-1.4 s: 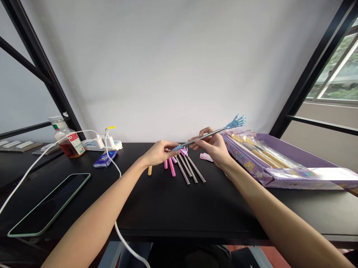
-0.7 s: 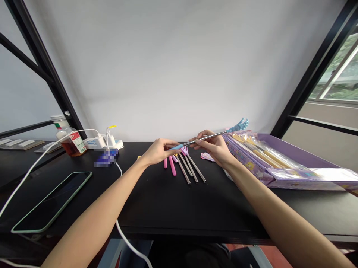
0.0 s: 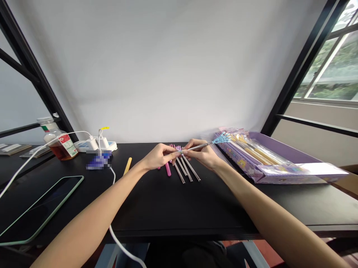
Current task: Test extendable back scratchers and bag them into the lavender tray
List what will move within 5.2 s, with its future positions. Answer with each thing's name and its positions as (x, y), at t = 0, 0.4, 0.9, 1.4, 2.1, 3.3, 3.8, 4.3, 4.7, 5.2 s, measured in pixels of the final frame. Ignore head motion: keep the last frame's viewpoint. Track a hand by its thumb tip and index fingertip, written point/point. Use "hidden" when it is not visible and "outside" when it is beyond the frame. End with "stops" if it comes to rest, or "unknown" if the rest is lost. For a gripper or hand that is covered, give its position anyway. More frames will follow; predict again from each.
blue telescopic back scratcher: (196, 147) (191, 143) (188, 143) (187, 146) (187, 148) (184, 147) (200, 138) (186, 147) (186, 141) (202, 137)
left hand: (184, 153)/(180, 163) (179, 150)/(178, 150) (176, 148)/(177, 149) (181, 150)/(179, 155) (184, 152)/(181, 159) (183, 150)/(182, 147) (149, 147)/(151, 148) (185, 150)/(181, 156) (169, 147)/(169, 148) (141, 145)/(144, 145)
right hand: (184, 153)/(188, 152) (203, 127)/(200, 138) (201, 131)/(207, 142) (194, 136)/(201, 150) (191, 139)/(198, 153) (188, 137)/(192, 151) (266, 121)/(259, 134) (192, 136)/(196, 155) (212, 123)/(217, 139) (276, 124)/(269, 136)

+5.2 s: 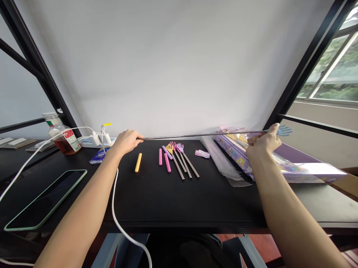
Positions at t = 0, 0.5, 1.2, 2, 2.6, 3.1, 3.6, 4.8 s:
blue telescopic back scratcher: (202, 135) (185, 143) (190, 133) (186, 141) (175, 143) (175, 148) (183, 144) (186, 145)
left hand: (142, 142)/(145, 142) (182, 147)/(181, 153) (154, 141)/(155, 141) (177, 145)/(173, 151) (173, 144)/(173, 145) (182, 149)/(178, 152) (182, 147)/(182, 147) (187, 147)/(187, 154)
right hand: (276, 124)/(268, 135) (194, 133)/(197, 150) (237, 118)/(237, 133) (205, 127)/(207, 142) (210, 125)/(213, 140) (192, 136)/(200, 149) (211, 125)/(208, 137) (206, 140)/(210, 140)

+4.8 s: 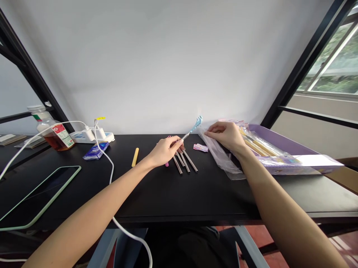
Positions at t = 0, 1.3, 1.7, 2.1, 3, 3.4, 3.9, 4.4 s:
blue telescopic back scratcher: (183, 138) (190, 139) (192, 145) (191, 142) (181, 136) (182, 133) (180, 136) (177, 141)
clear plastic sleeve: (217, 149) (153, 139) (154, 139) (156, 139) (162, 137) (167, 131) (151, 123) (157, 132)
left hand: (185, 141)/(185, 148) (167, 134)/(169, 129) (169, 137)/(169, 126) (171, 133)/(171, 126) (176, 135)/(174, 124) (172, 127)/(169, 116) (175, 128)/(179, 122) (185, 136)/(195, 138)
right hand: (205, 134)/(208, 133) (201, 146)/(201, 144) (204, 145)/(206, 148) (202, 143)/(202, 144) (190, 139)/(194, 140) (191, 135)/(197, 140) (207, 121)/(198, 135) (209, 121)/(198, 128)

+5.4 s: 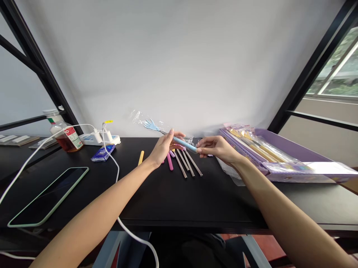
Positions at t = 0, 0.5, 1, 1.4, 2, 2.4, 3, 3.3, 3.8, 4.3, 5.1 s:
blue telescopic back scratcher: (171, 137) (168, 132) (167, 133) (173, 138) (175, 141) (183, 161) (198, 191) (198, 193) stops
clear plastic sleeve: (162, 130) (165, 130) (169, 134) (172, 136) (176, 139) (186, 160) (205, 202) stops
small pink-purple label card: hidden hidden hidden hidden hidden hidden (204, 150) (205, 151) (197, 146) (189, 145) (186, 145)
left hand: (175, 128)/(186, 136) (179, 131)/(193, 143) (183, 138)/(185, 138) (189, 145)/(186, 143) (193, 160)/(191, 149) (174, 139)/(171, 133) (192, 166)/(190, 156) (186, 156)/(187, 145) (181, 144)/(181, 143) (185, 142)/(183, 139) (187, 144)/(185, 139)
right hand: (197, 151)/(197, 149) (191, 151)/(196, 151) (204, 142)/(202, 132) (197, 153)/(199, 152) (192, 152)/(192, 153) (205, 176)/(208, 174) (203, 152)/(205, 151) (204, 152)/(204, 149) (198, 147)/(196, 148) (195, 146)/(190, 145) (196, 145)/(191, 145)

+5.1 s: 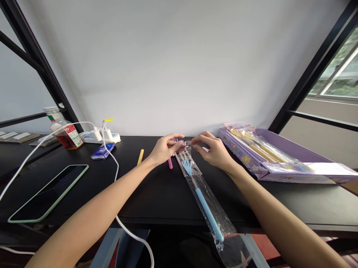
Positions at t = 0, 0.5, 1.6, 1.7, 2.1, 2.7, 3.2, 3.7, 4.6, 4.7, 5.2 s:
blue telescopic back scratcher: (199, 193) (199, 193) (201, 196) (201, 196) (201, 196) (201, 197) (196, 192) (188, 156) (236, 118) (254, 114) (252, 143)
clear plastic sleeve: (205, 202) (205, 202) (208, 204) (208, 204) (208, 204) (208, 205) (202, 200) (189, 156) (236, 113) (255, 108) (252, 143)
small pink-purple label card: (186, 144) (186, 145) (184, 147) (184, 147) (183, 151) (182, 155) (180, 150) (161, 124) (229, 76) (258, 68) (231, 124)
left hand: (187, 143)/(185, 138) (185, 143)/(185, 138) (185, 142)/(186, 137) (185, 141)/(185, 137) (183, 139)/(184, 135) (189, 168)/(190, 145) (186, 160)/(190, 135) (175, 130)/(165, 122) (209, 136)/(206, 134) (216, 146)/(216, 143) (239, 156)/(241, 150)
right hand: (196, 145)/(190, 144) (197, 146)/(190, 144) (191, 148)/(184, 147) (191, 149)/(183, 148) (192, 149)/(186, 148) (190, 171)/(204, 164) (189, 167)/(202, 164) (189, 164)/(193, 166) (231, 124)/(231, 124) (247, 119)/(246, 121) (254, 146)/(254, 136)

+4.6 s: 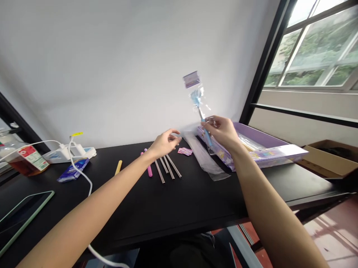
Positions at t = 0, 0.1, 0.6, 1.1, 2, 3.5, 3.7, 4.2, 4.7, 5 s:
blue telescopic back scratcher: (202, 118) (217, 112) (225, 138) (224, 139) (222, 140) stops
clear plastic sleeve: (201, 113) (217, 107) (225, 138) (224, 139) (222, 140) stops
small pink-purple label card: (191, 79) (215, 69) (207, 122) (206, 122) (202, 123) stops
purple-claw metal scratcher rod: (171, 162) (171, 162) (171, 162) (171, 162) (175, 160) (150, 150) (152, 143) (175, 138) (169, 145) (175, 128)
lavender handle grip: hidden (149, 155) (149, 155) (149, 155) (149, 155) (147, 156) (150, 150) (160, 140) (145, 153) (152, 151)
yellow handle grip: (118, 168) (118, 168) (118, 168) (118, 168) (124, 172) (133, 170) (136, 168) (146, 165) stops
pink handle grip: (142, 161) (142, 161) (142, 161) (142, 161) (142, 161) (139, 163) (140, 162) (149, 161) (149, 164) (149, 164)
pink handle grip: (149, 170) (149, 170) (149, 170) (149, 170) (149, 170) (142, 166) (142, 165) (152, 165) stops
left hand: (184, 138)/(181, 136) (192, 146)/(192, 143) (215, 152)/(216, 146) (207, 148)/(208, 144) (134, 164)/(134, 158) (145, 163)/(136, 160) (147, 162)/(139, 159) (150, 152)/(148, 157) (149, 142)/(155, 144) (155, 152)/(157, 148)
right hand: (201, 124)/(203, 123) (215, 117)/(215, 118) (228, 140)/(227, 130) (217, 124)/(216, 126) (177, 162)/(175, 156) (149, 160)/(153, 156) (150, 153)/(155, 155) (162, 146)/(166, 148) (163, 138)/(165, 144) (174, 123)/(181, 127)

